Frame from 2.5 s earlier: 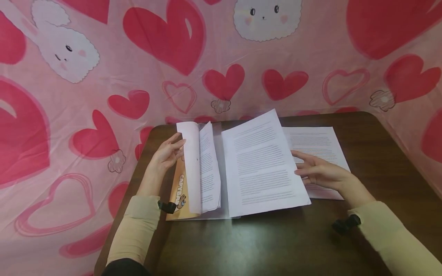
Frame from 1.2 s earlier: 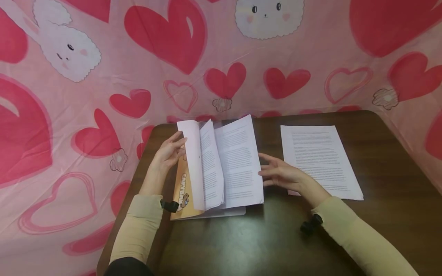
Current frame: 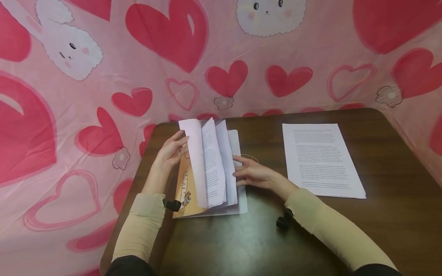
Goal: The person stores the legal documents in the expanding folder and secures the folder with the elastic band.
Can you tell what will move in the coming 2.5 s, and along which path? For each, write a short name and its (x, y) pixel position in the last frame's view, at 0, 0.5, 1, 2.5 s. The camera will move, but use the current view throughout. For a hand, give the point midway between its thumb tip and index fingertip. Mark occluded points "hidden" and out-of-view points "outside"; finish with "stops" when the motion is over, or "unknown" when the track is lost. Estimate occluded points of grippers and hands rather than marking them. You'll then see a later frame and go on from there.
right hand: (231, 166) (225, 168) (234, 168) (340, 146)

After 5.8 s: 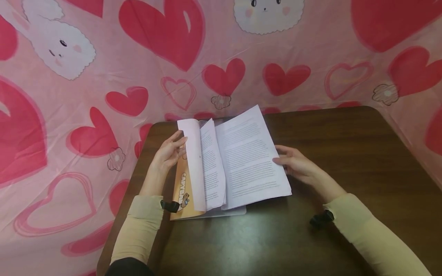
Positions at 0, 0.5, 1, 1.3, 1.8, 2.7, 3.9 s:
stack of printed white documents: (249, 159) (252, 155) (267, 155) (261, 157) (259, 151) (248, 152) (248, 159)
right hand: (271, 154) (275, 149) (294, 149) (287, 150) (286, 145) (272, 148) (272, 157)

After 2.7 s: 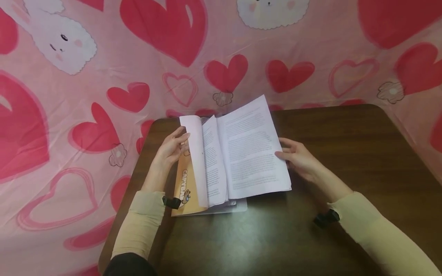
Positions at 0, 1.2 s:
right hand: (274, 146) (275, 155)

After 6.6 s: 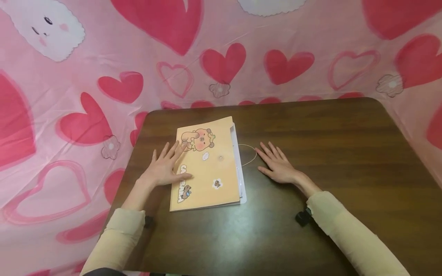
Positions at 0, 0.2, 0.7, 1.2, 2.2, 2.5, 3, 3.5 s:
thin elastic loop: (256, 153) (256, 153) (256, 153) (245, 156) (247, 153) (249, 153) (237, 160) (223, 155)

